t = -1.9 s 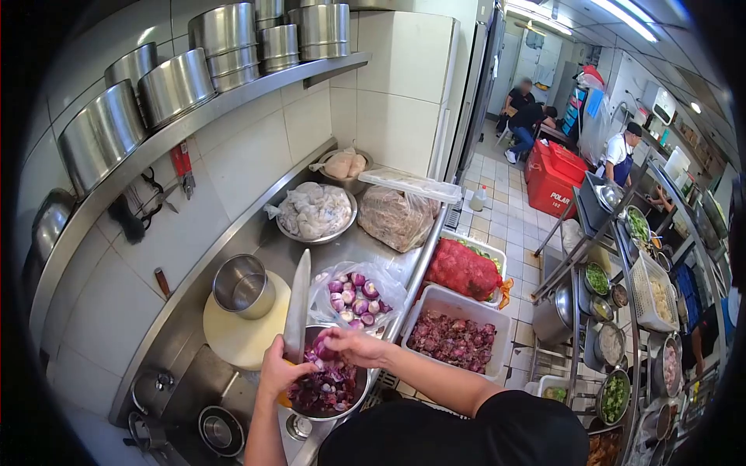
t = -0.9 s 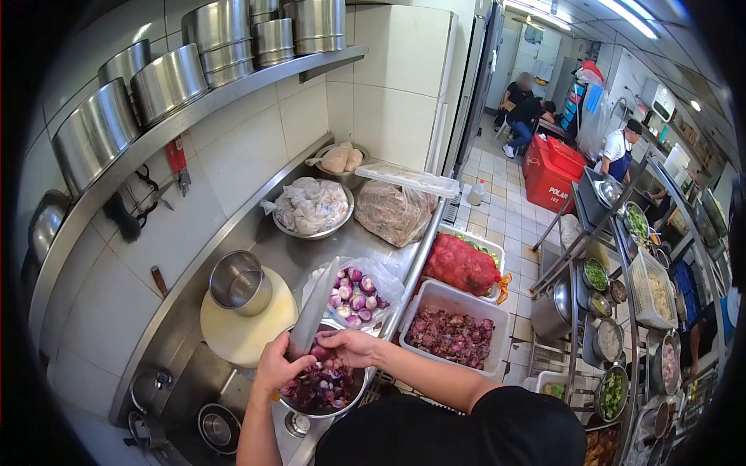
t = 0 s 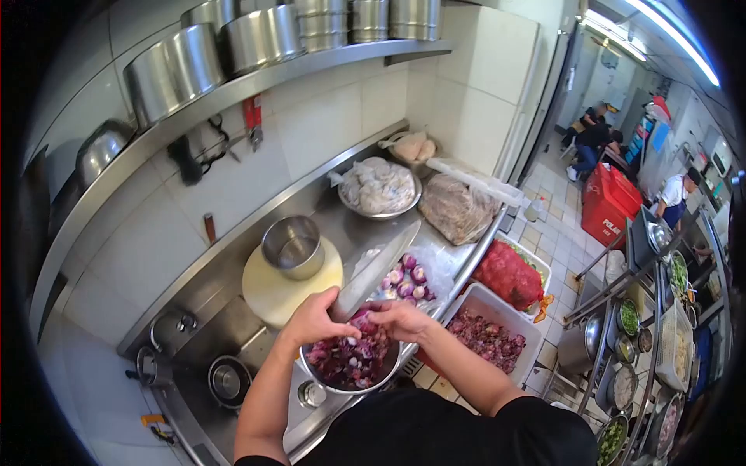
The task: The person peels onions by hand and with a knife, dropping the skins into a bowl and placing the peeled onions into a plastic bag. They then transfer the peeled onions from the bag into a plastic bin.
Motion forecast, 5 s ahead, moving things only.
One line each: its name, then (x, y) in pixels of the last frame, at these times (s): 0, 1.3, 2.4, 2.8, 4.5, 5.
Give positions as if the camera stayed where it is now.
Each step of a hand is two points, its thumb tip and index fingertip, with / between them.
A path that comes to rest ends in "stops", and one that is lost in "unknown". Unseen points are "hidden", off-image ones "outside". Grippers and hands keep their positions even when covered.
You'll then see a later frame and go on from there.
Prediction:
large knife with yellow handle: (359, 287) (361, 300) (310, 309) (317, 311) hidden (337, 326)
peeled purple onion: (365, 319) (366, 322) (422, 269) (412, 272) hidden hidden
left hand: (358, 337)/(336, 309) (359, 334)/(352, 321) (311, 320)/(305, 333) (317, 324)/(315, 336) unknown
right hand: (371, 315)/(356, 307) (363, 321)/(353, 315) (417, 267)/(422, 262) (407, 281)/(414, 265) unknown

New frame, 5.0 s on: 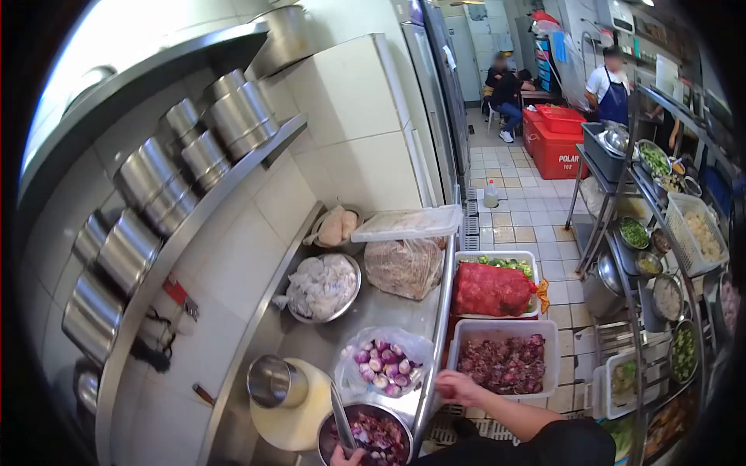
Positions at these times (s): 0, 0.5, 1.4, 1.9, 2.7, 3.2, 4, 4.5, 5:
large knife with yellow handle: (345, 433) (307, 432) (316, 412) (313, 413) (312, 420) (329, 419) (321, 416) (325, 416) (320, 407)
red onion with dry skin: (445, 390) (354, 427) (343, 432) (337, 431) (342, 431) (354, 414) (350, 418) (356, 424) (350, 419)
left hand: (361, 448)/(352, 445) (336, 451)/(322, 440) (349, 442)/(322, 438) (343, 435)/(321, 432) (329, 428)/(335, 426) (353, 436)/(346, 439) (323, 433)/(321, 434) (361, 444)/(328, 433) (349, 428)/(324, 431)
right hand: (438, 381)/(438, 381) (348, 418)/(346, 425) (336, 418)/(332, 425) (328, 420)/(329, 430) (337, 416)/(331, 424) (339, 412)/(337, 405) (351, 402)/(336, 410) (348, 406)/(337, 411) (345, 403)/(337, 408)

